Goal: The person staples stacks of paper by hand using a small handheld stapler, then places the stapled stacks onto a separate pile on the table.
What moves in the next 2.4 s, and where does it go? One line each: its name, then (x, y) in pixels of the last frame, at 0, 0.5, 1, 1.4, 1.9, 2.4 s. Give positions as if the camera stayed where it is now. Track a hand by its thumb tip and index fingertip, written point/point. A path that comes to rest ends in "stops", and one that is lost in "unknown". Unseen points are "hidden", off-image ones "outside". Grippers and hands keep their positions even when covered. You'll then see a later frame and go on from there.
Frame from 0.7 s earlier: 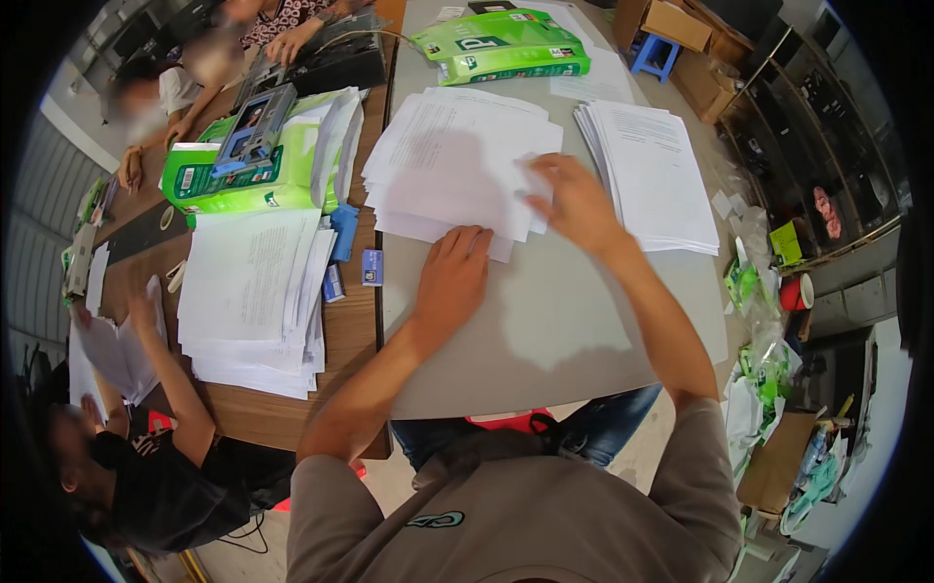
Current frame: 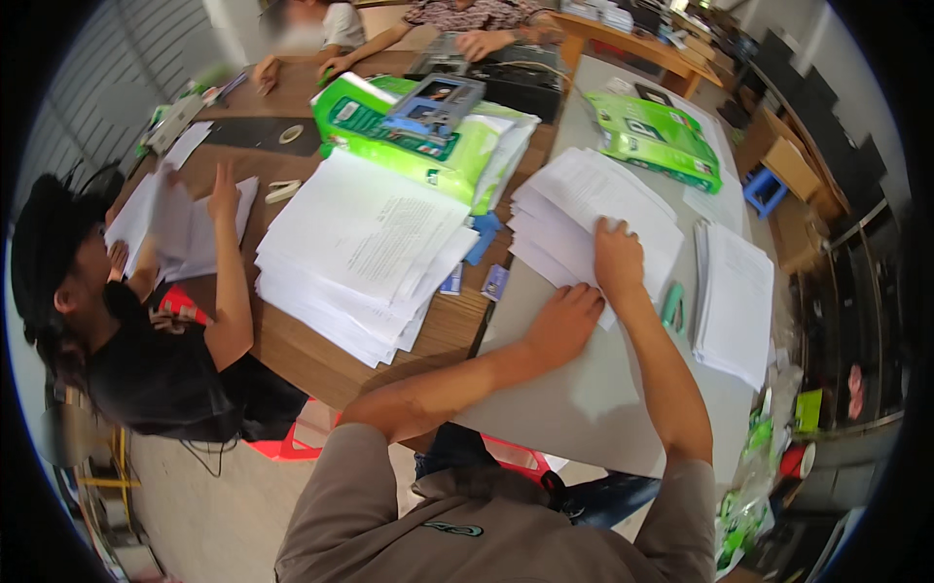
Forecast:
set of printed white sheets: (616, 219) (699, 263) (671, 330) (666, 357) (667, 369) (668, 386)
left hand: (583, 323)/(596, 302) (588, 322)/(604, 301) (624, 326)/(630, 306) (629, 353)/(630, 336) (626, 368)/(623, 358) (685, 335)/(684, 316)
right hand: (608, 249)/(610, 228) (724, 316)/(713, 308) (682, 385)/(676, 374) (672, 392)/(692, 371) (653, 415)/(669, 399) (614, 445)/(635, 422)

